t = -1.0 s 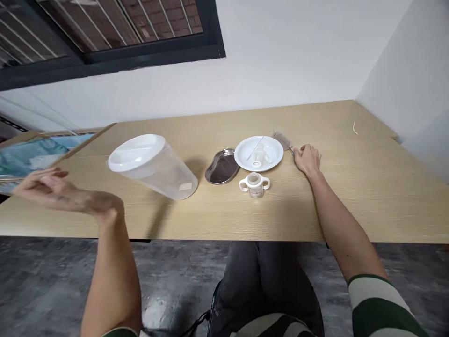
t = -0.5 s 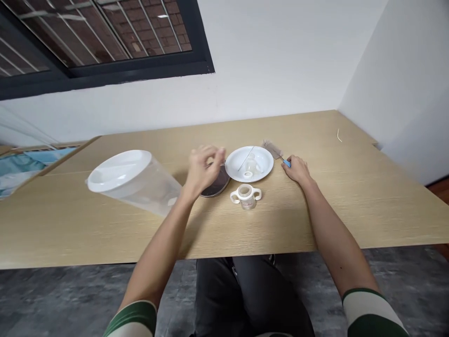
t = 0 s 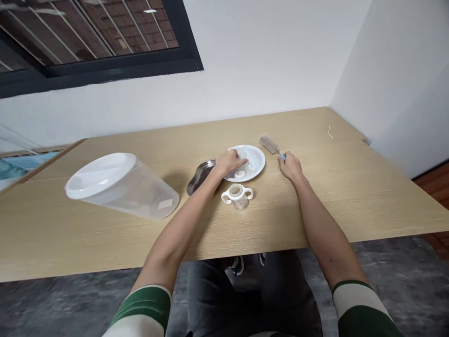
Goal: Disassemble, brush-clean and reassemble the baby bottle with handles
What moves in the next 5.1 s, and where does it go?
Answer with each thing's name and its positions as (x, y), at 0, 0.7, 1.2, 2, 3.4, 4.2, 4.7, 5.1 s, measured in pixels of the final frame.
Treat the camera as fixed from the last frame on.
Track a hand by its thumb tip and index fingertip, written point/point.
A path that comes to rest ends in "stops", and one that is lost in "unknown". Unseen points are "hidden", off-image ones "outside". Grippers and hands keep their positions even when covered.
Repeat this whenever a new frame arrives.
bottle brush with blue handle: (275, 150) (277, 134) (237, 148) (238, 149) (238, 153) (234, 152) (237, 149) (235, 157)
clear plastic bottle cap: (235, 161) (226, 160) (207, 157) (198, 156) (203, 158) (203, 157) (200, 162) (201, 160)
left hand: (248, 161)/(239, 160) (226, 162)/(219, 151) (211, 164)/(203, 156) (202, 166)/(204, 154) (208, 166)/(191, 155) (201, 162)/(197, 156) (204, 164)/(197, 155) (206, 165)/(192, 154)
right hand: (280, 157)/(281, 158) (284, 151)/(285, 147) (251, 165)/(253, 165) (251, 165)/(254, 164) (251, 165)/(253, 160) (250, 167)/(251, 162) (251, 164)/(255, 160) (250, 167)/(251, 161)

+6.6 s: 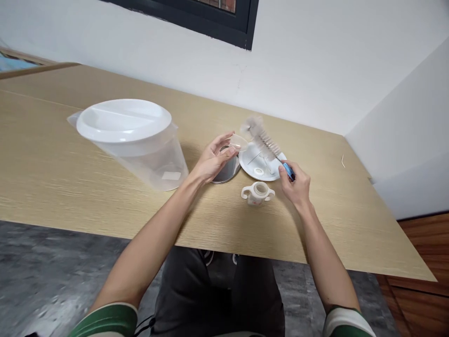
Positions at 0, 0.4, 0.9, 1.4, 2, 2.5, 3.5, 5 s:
clear plastic bottle cap: (238, 143) (237, 141) (239, 139) (232, 138) (231, 138) (234, 142) (237, 143) (235, 140)
left hand: (237, 150)/(233, 135) (238, 151)/(230, 136) (235, 141)/(239, 147) (226, 137)/(234, 138) (223, 135)/(233, 145) (230, 139)/(230, 143) (239, 151)/(228, 138) (236, 148)/(233, 134)

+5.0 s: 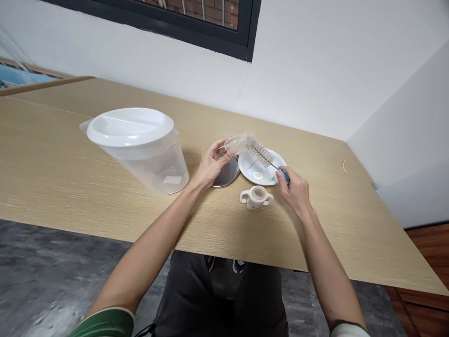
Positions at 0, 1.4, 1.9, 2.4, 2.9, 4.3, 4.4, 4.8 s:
bottle brush with blue handle: (267, 160) (262, 164) stops
clear plastic bottle cap: (234, 145) (224, 147) (226, 148) (232, 150) (235, 151) (230, 151) stops
left hand: (235, 153)/(232, 140) (226, 146)/(220, 141) (228, 149)/(225, 137) (235, 156)/(233, 142) (237, 157)/(235, 143) (235, 151)/(232, 150) (235, 152)/(231, 150) (235, 156)/(235, 146)
right hand: (278, 174)/(277, 171) (275, 176)/(277, 172) (274, 177)/(277, 175) (273, 178)/(274, 176) (272, 179)/(272, 186) (272, 177)/(278, 174) (273, 176)/(277, 174) (276, 174)/(274, 177)

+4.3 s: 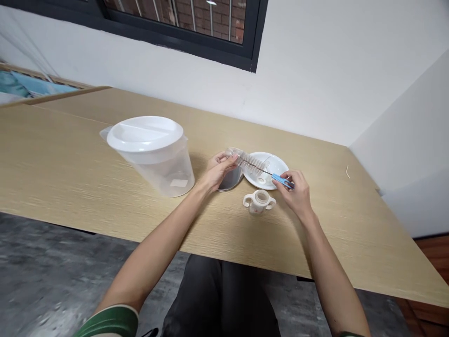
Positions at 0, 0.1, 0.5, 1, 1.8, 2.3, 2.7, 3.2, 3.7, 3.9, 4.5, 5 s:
clear plastic bottle cap: (235, 156) (236, 156) (236, 155) (229, 153) (227, 153) (227, 152) (227, 151) (228, 151) (224, 152) (226, 150) (230, 152) (230, 154)
left hand: (240, 156)/(237, 155) (240, 157)/(236, 155) (240, 161)/(239, 151) (234, 150)/(234, 152) (229, 147)/(227, 151) (228, 146)/(227, 152) (226, 145)/(225, 150) (228, 147)/(226, 152) (225, 145)/(225, 151) (228, 147)/(226, 149) (231, 148)/(227, 152) (231, 148)/(228, 154)
right hand: (276, 181)/(282, 179) (276, 181)/(280, 179) (280, 178)/(278, 181) (274, 182)/(281, 176) (283, 176)/(285, 173) (282, 176)/(288, 170) (283, 176)/(281, 185) (285, 174)/(285, 179) (280, 177)/(281, 179) (286, 175)/(284, 190) (283, 176)/(283, 183) (278, 178)/(282, 177)

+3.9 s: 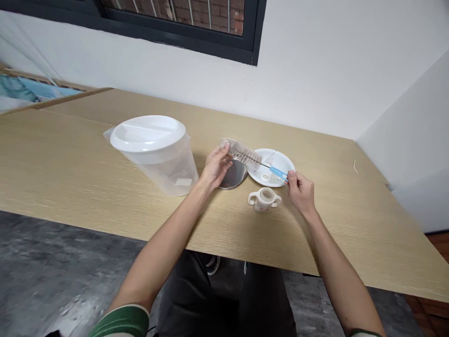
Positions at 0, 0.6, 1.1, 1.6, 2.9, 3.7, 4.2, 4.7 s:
bottle brush with blue handle: (260, 163) (262, 163) (261, 163) (261, 166) (261, 168) (265, 165) (299, 148) (303, 146)
clear plastic bottle cap: (229, 148) (232, 149) (233, 151) (233, 152) (235, 153) (236, 152) (228, 156) (234, 165)
left hand: (230, 144)/(229, 147) (233, 145)/(230, 149) (234, 146)/(230, 151) (235, 146)/(232, 151) (238, 148)/(235, 152) (240, 152)/(232, 146) (235, 162)/(229, 148) (231, 172)/(233, 161)
right hand: (291, 171)/(289, 187) (288, 172)/(288, 180) (282, 175)/(287, 173) (277, 179)/(285, 174) (275, 182)/(281, 177) (281, 178)/(282, 178) (308, 169)/(306, 172) (311, 165)/(309, 171)

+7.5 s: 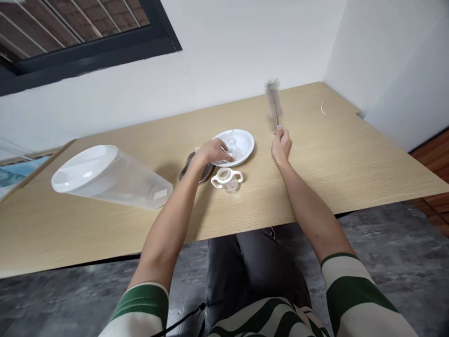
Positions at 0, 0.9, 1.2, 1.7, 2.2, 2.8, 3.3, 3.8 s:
bottle brush with blue handle: (276, 112) (226, 136) (225, 147) (225, 143) (226, 139) (222, 145) (225, 141) (217, 142)
white bottle screw ring: hidden (187, 149) (187, 150) (190, 152) (190, 151) (189, 152) (180, 150) (175, 148)
left hand: (232, 161)/(228, 153) (186, 154)/(185, 145) (188, 156)/(184, 144) (192, 158)/(182, 142) (193, 158)/(178, 145) (194, 158)/(176, 148) (180, 150)/(184, 145) (169, 147)/(175, 148)
right hand: (281, 125)/(275, 134) (237, 147)/(239, 146) (236, 152)/(239, 153) (234, 150)/(240, 152) (236, 148)/(242, 149) (232, 153)/(237, 154) (236, 146)/(241, 150) (233, 151)/(232, 148)

